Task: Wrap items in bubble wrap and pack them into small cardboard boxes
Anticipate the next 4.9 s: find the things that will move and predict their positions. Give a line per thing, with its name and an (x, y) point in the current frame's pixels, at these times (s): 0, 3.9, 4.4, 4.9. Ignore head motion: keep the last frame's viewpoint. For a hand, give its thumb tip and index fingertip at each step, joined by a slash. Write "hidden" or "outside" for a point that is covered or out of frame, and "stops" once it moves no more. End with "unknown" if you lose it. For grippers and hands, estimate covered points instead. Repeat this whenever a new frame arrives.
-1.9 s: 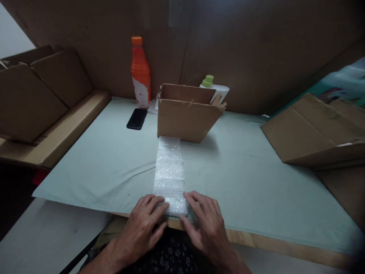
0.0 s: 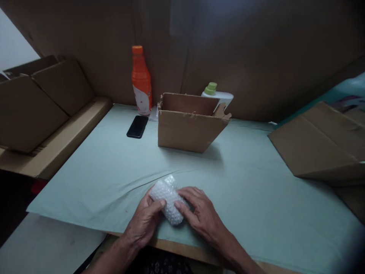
small open cardboard box: (189, 124) hidden (84, 89) (84, 88)

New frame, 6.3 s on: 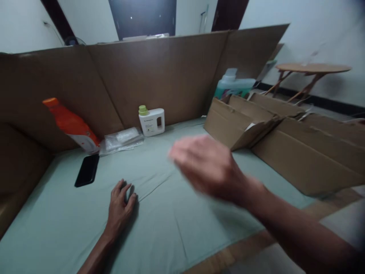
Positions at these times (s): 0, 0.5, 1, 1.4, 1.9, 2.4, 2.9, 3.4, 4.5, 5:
cardboard box of white tissue packs: (235, 123) (226, 129) (151, 180) (133, 175) (130, 159) (116, 162) stops
wide bubble wrap sheet: (124, 138) (124, 138) (124, 138) (124, 138) (124, 138) (122, 134) (42, 142) (126, 237) (135, 228) (136, 233)
left hand: (134, 193)/(132, 185) (133, 193)/(132, 186) (135, 206)/(127, 186) (131, 199)/(128, 180) (98, 170)/(102, 161) (110, 134)/(107, 133) (26, 145)/(30, 145) (141, 273)/(143, 264) (112, 217)/(114, 200) (110, 196)/(103, 177)
right hand: (185, 159)/(180, 151) (225, 123)/(228, 125) (215, 183)/(209, 166) (177, 186)/(177, 181) (176, 168)/(177, 168) unknown

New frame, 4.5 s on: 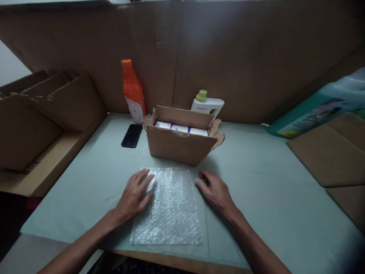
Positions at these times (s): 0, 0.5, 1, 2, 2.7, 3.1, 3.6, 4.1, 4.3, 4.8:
wide bubble wrap sheet: (167, 206) (164, 209) (164, 209) (165, 204) (172, 197) (167, 196) (169, 194) (172, 204) stops
left hand: (149, 187)/(153, 174) (151, 169)/(149, 150) (152, 160)/(148, 140) (134, 259)/(146, 209) (146, 192)/(146, 178) (157, 214)/(162, 193) (151, 209)/(158, 192) (146, 196)/(144, 176) (153, 202)/(160, 190) (150, 155)/(143, 137)
right hand: (196, 179)/(195, 174) (201, 176)/(203, 165) (199, 157)/(200, 148) (198, 231)/(188, 228) (191, 200)/(196, 182) (175, 210)/(172, 193) (191, 210)/(180, 203) (203, 193)/(201, 184) (187, 206)/(181, 195) (200, 162)/(203, 150)

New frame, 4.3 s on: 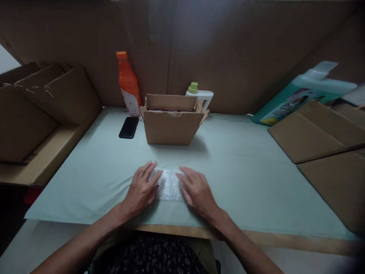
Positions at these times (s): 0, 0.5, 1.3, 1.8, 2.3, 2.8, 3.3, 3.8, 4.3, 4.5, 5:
cardboard box of white tissue packs: (172, 121) (172, 121) (172, 121) (172, 121) (172, 121) (172, 121) (172, 121) (172, 121) (216, 144) (173, 153) (140, 139)
wide bubble wrap sheet: (169, 185) (171, 185) (171, 185) (174, 189) (198, 143) (178, 130) (179, 132) (175, 131) (210, 137) (168, 147) (130, 135)
left hand: (153, 182)/(159, 171) (149, 140)/(141, 124) (143, 169)/(140, 158) (150, 188)/(145, 168) (133, 153)/(148, 140) (152, 131)/(152, 138) (158, 124)/(158, 129) (133, 133)/(132, 121) (174, 159)/(163, 134) (149, 171)/(139, 151) (115, 165)/(98, 153)
right hand: (184, 183)/(178, 174) (194, 145)/(197, 135) (197, 172)/(199, 165) (196, 189)/(199, 172) (228, 156)/(227, 139) (199, 131)/(205, 137) (201, 123)/(201, 130) (228, 138)/(224, 135) (212, 159)/(213, 155) (192, 165)/(194, 164) (150, 144)/(157, 140)

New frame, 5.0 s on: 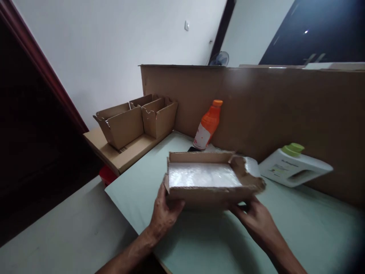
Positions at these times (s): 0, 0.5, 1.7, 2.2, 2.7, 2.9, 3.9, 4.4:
cardboard box of white tissue packs: (208, 183) (134, 137) hidden hidden (144, 142) (144, 142) (144, 142) hidden
wide bubble wrap sheet: (202, 175) (126, 128) hidden hidden hidden hidden hidden hidden
cardboard box of red snack bags: hidden hidden hidden hidden hidden outside (283, 245) (252, 227)
long bubble wrap strip: (247, 173) (247, 173) (247, 173) (247, 173) (247, 173) (247, 173) (247, 173) (360, 263)
left hand: (182, 199)/(168, 176) (128, 152)/(112, 143) unknown
right hand: (224, 198)/(229, 196) (149, 142)/(154, 128) outside unknown

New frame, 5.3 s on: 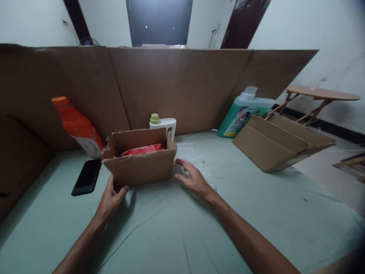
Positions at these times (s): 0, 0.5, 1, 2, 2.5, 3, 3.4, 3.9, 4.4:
long bubble wrap strip: (194, 161) (194, 161) (194, 161) (194, 161) (194, 161) (191, 185) (174, 219) (167, 225) (167, 225)
small clear plastic bag: hidden hidden hidden (194, 175) (219, 173) (233, 182) stops
left hand: (129, 182)/(121, 170) (137, 236)/(137, 217) (143, 247)/(145, 228) (132, 176)/(122, 162) (163, 228)/(167, 211) (180, 221)/(185, 224) outside (125, 175)/(114, 157) (127, 185)/(125, 176)
right hand: (178, 173)/(175, 161) (199, 203)/(197, 203) (194, 210)/(190, 199) (182, 164)/(177, 153) (234, 163)/(232, 161) (239, 170)/(240, 162) outside/(156, 270) (170, 162)/(174, 148) (168, 174)/(172, 170)

